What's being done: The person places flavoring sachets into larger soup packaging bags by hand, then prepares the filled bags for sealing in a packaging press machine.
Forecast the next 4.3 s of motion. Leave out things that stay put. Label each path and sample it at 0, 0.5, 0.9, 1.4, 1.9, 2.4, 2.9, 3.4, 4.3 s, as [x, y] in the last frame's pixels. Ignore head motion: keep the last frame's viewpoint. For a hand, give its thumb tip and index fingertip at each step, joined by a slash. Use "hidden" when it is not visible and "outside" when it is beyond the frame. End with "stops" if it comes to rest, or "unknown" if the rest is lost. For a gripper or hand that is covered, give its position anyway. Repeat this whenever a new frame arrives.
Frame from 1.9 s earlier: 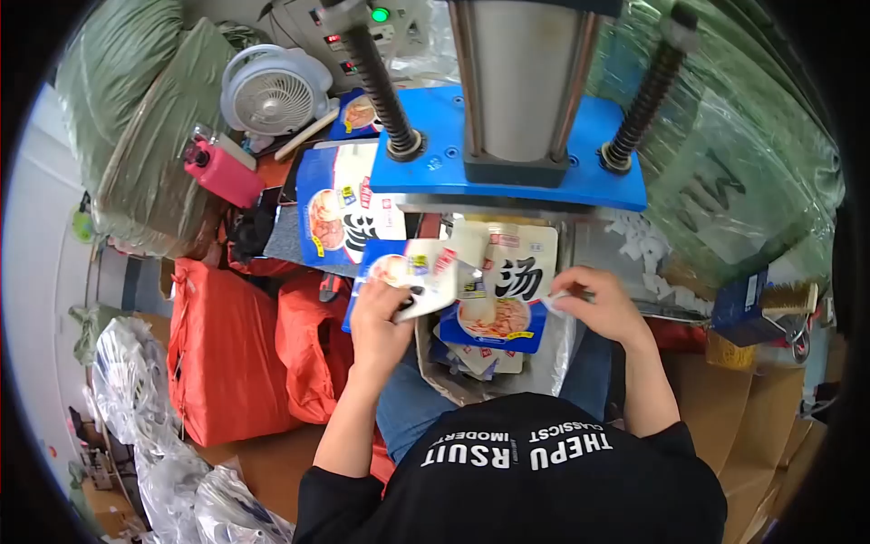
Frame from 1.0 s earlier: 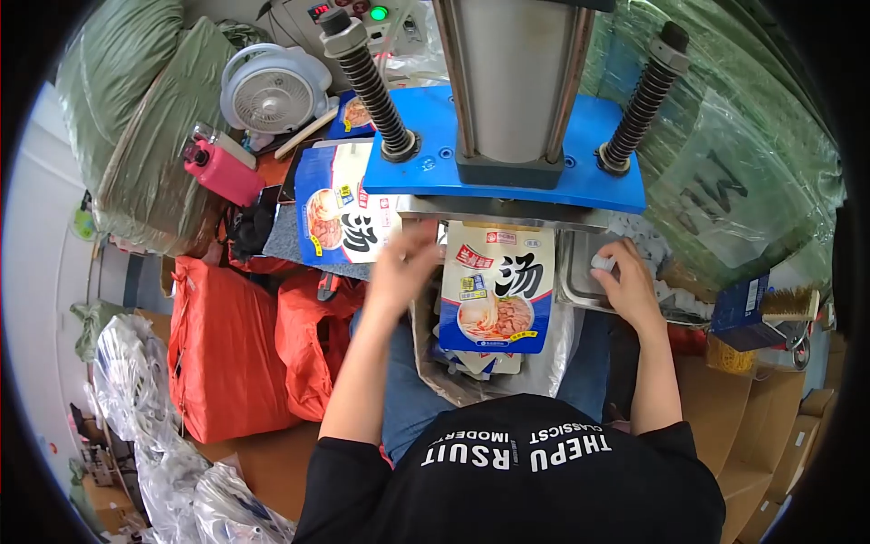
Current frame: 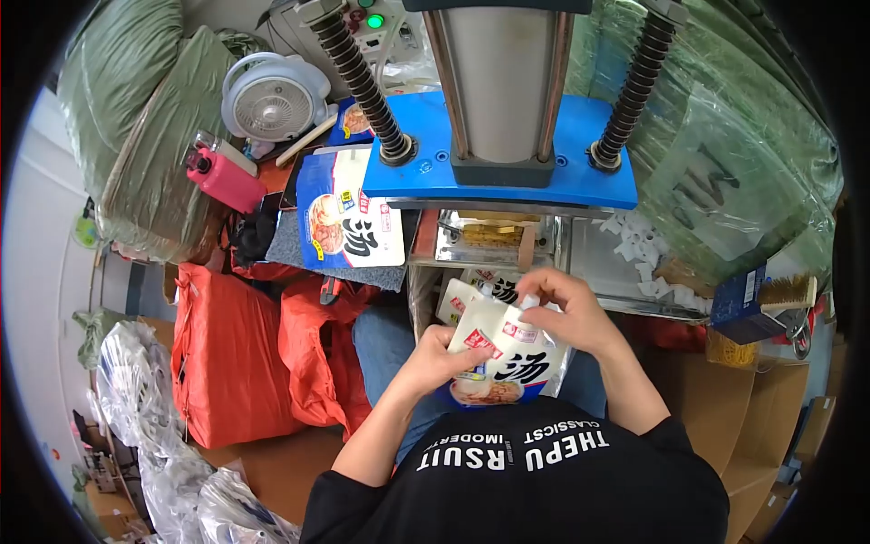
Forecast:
blue and white soup pouch: [503, 356] [505, 289] [506, 292] [506, 292] hidden hidden hidden hidden hidden
blue and white soup pouch: [351, 208] [351, 208] [362, 238] [379, 257] [367, 238] [454, 294] [496, 331] [496, 292] [495, 286]
blue and white soup pouch: hidden hidden hidden hidden hidden [353, 216] [353, 216] [353, 216] [367, 246]
white plastic spout: hidden hidden hidden hidden [631, 265] [596, 295] [556, 311] hidden hidden
left hand: [489, 352]/[489, 350] [476, 264]/[478, 258] [382, 286]/[372, 251] [367, 294]/[371, 275] [364, 272]/[366, 259] [443, 325]/[448, 311] [477, 337]/[470, 323] [478, 270]/[479, 264] [365, 288]/[365, 275]
right hand: [521, 324]/[516, 291] [582, 266]/[589, 234] [666, 294]/[679, 280] [621, 274]/[621, 259] [627, 277]/[632, 257] [599, 302]/[594, 280] [566, 317]/[558, 304] [582, 291]/[577, 268] [606, 263]/[602, 247]

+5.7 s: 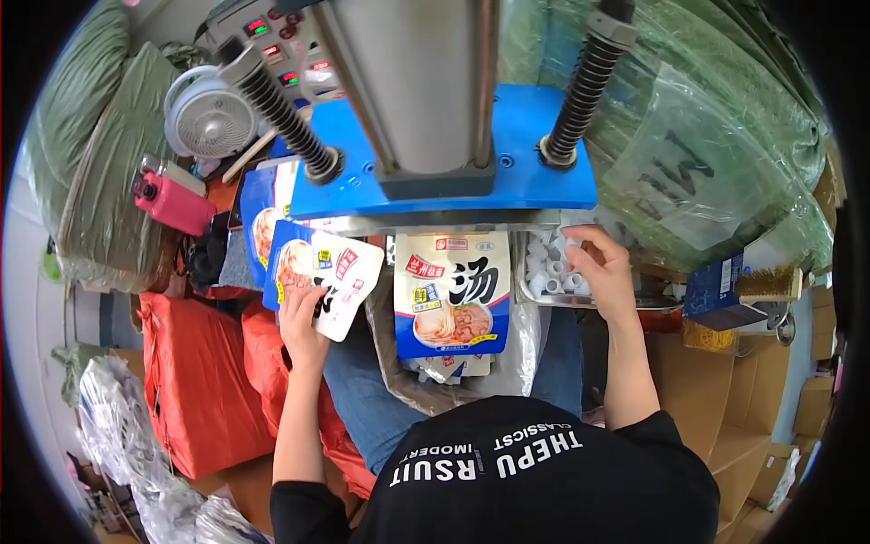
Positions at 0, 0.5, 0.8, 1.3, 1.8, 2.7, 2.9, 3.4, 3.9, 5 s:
blue and white soup pouch: [324, 277] [439, 355] [459, 339] [304, 348] [364, 387] [471, 380] [474, 365] [467, 364] [450, 296] hidden
white plastic spout: [572, 245] [476, 319] hidden hidden hidden [506, 323] [519, 331] [488, 301] hidden hidden
left hand: [327, 309]/[320, 288] [436, 360]/[431, 349] [443, 323]/[443, 311] [280, 360]/[281, 341] [346, 387]/[350, 382] [452, 375]/[447, 371] [454, 369]/[443, 359] [454, 361]/[453, 357] [432, 273]/[435, 272] [414, 76]/[430, 64]
right hand: [571, 254]/[565, 241] [479, 330]/[465, 310] [524, 266]/[520, 238] [532, 331]/[526, 322] [448, 340]/[446, 329] [516, 326]/[503, 307] [530, 334]/[514, 317] [510, 319]/[501, 284] [573, 281]/[568, 270] [532, 259]/[541, 230]

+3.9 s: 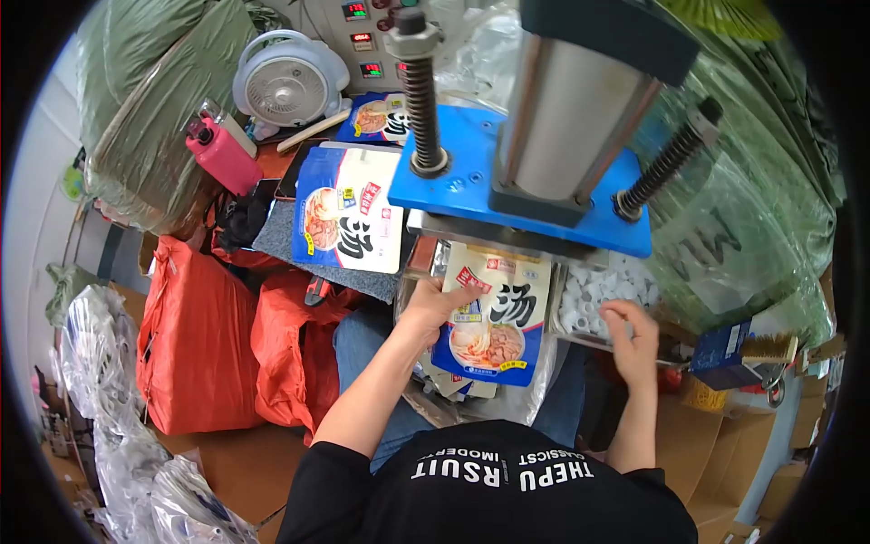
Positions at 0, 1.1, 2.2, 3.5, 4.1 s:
blue and white soup pouch: hidden [514, 83] [424, 351] hidden hidden
blue and white soup pouch: [348, 208] [348, 208] [348, 208] [461, 334] [487, 306]
left hand: [480, 288]/[481, 288] [493, 101]/[509, 94] [367, 361]/[373, 349] [431, 358]/[434, 346] [460, 294]/[464, 293]
right hand: [604, 321]/[602, 310] [571, 295]/[583, 271] [599, 295]/[596, 277] [545, 331]/[543, 319] [589, 325]/[587, 303]

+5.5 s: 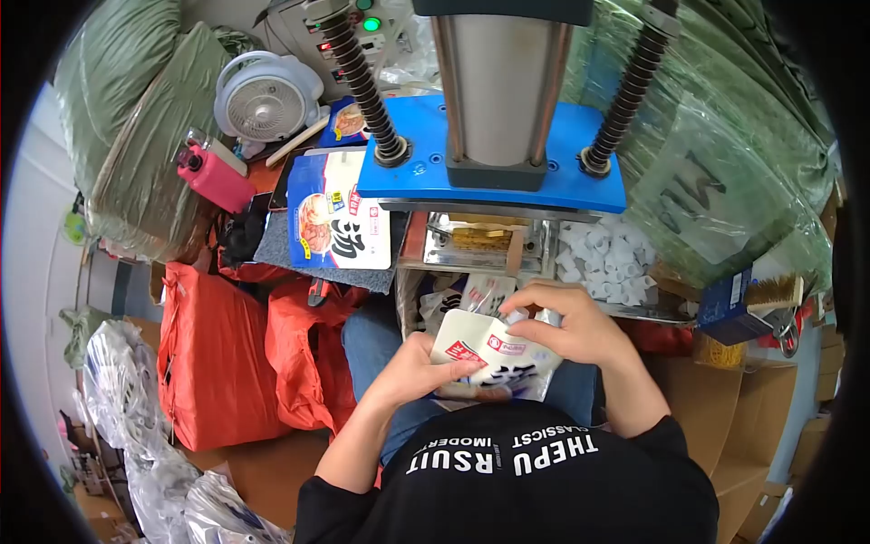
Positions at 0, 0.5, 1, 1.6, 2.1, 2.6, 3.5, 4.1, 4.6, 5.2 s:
blue and white soup pouch: [492, 356] [485, 288] [482, 289] hidden hidden hidden hidden hidden hidden hidden
blue and white soup pouch: [340, 212] [340, 212] [353, 251] [471, 343] [499, 342] [484, 286] hidden hidden hidden hidden
blue and white soup pouch: hidden hidden hidden [339, 210] [339, 210] [339, 210] [459, 334] [485, 290] [483, 291] hidden
blue and white soup pouch: hidden hidden hidden hidden hidden hidden [337, 214] [337, 214] [359, 257] [490, 344]
white plastic spout: hidden hidden [596, 259] [504, 319] [526, 298] hidden hidden hidden hidden hidden
left hand: [476, 367]/[474, 358] [475, 269]/[474, 260] [374, 312]/[370, 275] [463, 352]/[460, 346] [486, 342]/[486, 340] [464, 256]/[466, 257] [447, 349]/[443, 342] [463, 265]/[461, 262] [351, 289]/[356, 271] [478, 348]/[474, 340]
right hand: [518, 328]/[505, 308] [585, 296]/[582, 275] [589, 255]/[587, 239] [506, 330]/[499, 313] [525, 316]/[513, 292] [568, 255]/[564, 238] [507, 317]/[495, 299] [575, 255]/[578, 236] [588, 256]/[586, 239] [519, 311]/[519, 292]

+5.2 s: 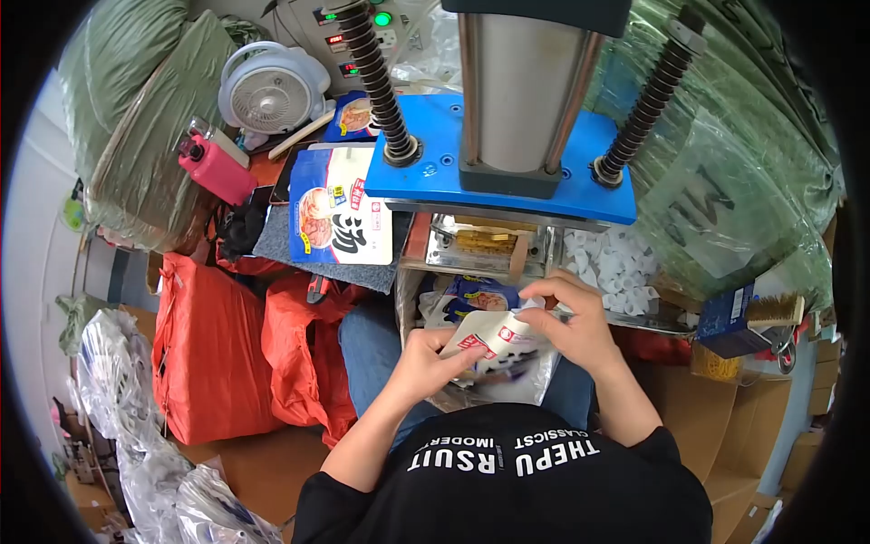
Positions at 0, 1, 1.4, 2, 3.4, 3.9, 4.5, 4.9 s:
blue and white soup pouch: [492, 350] [490, 296] [486, 293] hidden hidden hidden hidden hidden
blue and white soup pouch: [341, 207] [341, 207] [355, 244] [475, 344] hidden hidden hidden hidden
blue and white soup pouch: hidden hidden hidden [341, 209] [480, 326] [490, 291] [485, 292] hidden
blue and white soup pouch: hidden hidden hidden hidden [339, 207] [339, 207] [365, 259] [478, 330]
white plastic spout: hidden hidden [581, 267] [513, 321] hidden hidden hidden hidden
white plastic spout: hidden hidden hidden hidden hidden hidden [573, 262] [517, 304]
left hand: [479, 352]/[475, 345] [473, 266]/[475, 264] [366, 301]/[361, 272] [450, 354]/[448, 348] [449, 351]/[448, 337] [472, 273]/[472, 270] [354, 292]/[355, 278] [451, 350]/[451, 331]
right hand: [523, 318]/[524, 299] [576, 291]/[576, 266] [580, 276]/[579, 255] [518, 332]/[505, 317] [523, 313]/[517, 288] [577, 281]/[577, 261] [582, 272]/[579, 251] [518, 312]/[508, 296]

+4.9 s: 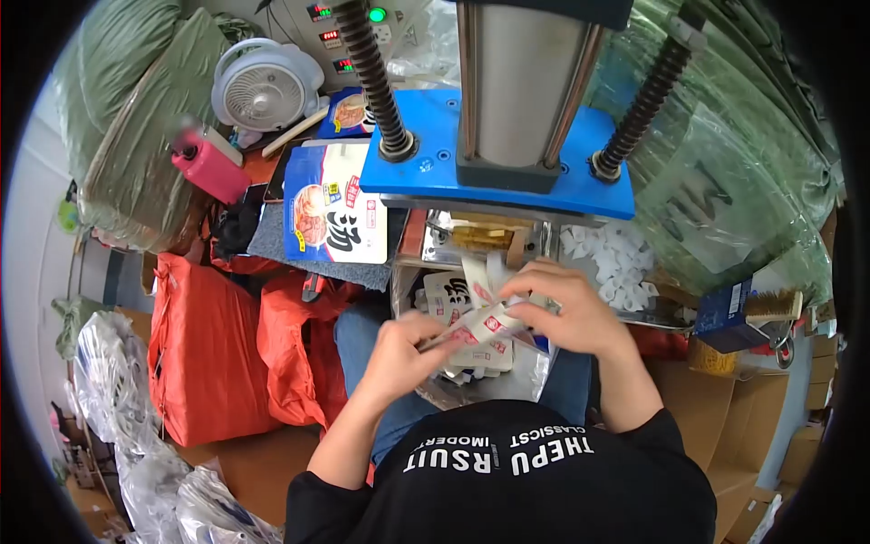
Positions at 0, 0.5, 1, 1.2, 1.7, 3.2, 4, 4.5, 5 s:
blue and white soup pouch: [476, 326] [486, 291] [483, 291] [483, 291] hidden hidden hidden hidden hidden
blue and white soup pouch: [334, 204] [334, 204] [358, 259] [360, 265] [489, 340] hidden hidden hidden hidden
blue and white soup pouch: hidden hidden hidden [332, 200] [332, 200] [488, 351] [482, 286] hidden hidden
blue and white soup pouch: hidden hidden hidden hidden hidden [337, 203] [348, 237] [481, 323] [485, 287]
white plastic spout: hidden hidden [571, 265] [565, 279] [515, 283] hidden hidden hidden hidden
white plastic spout: hidden hidden hidden hidden hidden hidden [580, 264] [529, 301] hidden
left hand: [448, 348]/[448, 328] [470, 271]/[470, 269] [358, 301]/[356, 274] [363, 292]/[362, 276] [477, 335]/[477, 331] [476, 349]/[475, 342] [368, 302]/[359, 270] [438, 339]/[439, 324] [465, 268]/[466, 265]
right hand: [516, 308]/[506, 293] [580, 297]/[580, 281] [573, 276]/[571, 256] [574, 278]/[565, 272] [534, 294]/[530, 269] [515, 315]/[513, 290] [580, 261]/[577, 248] [523, 317]/[518, 301] [586, 294]/[584, 272]

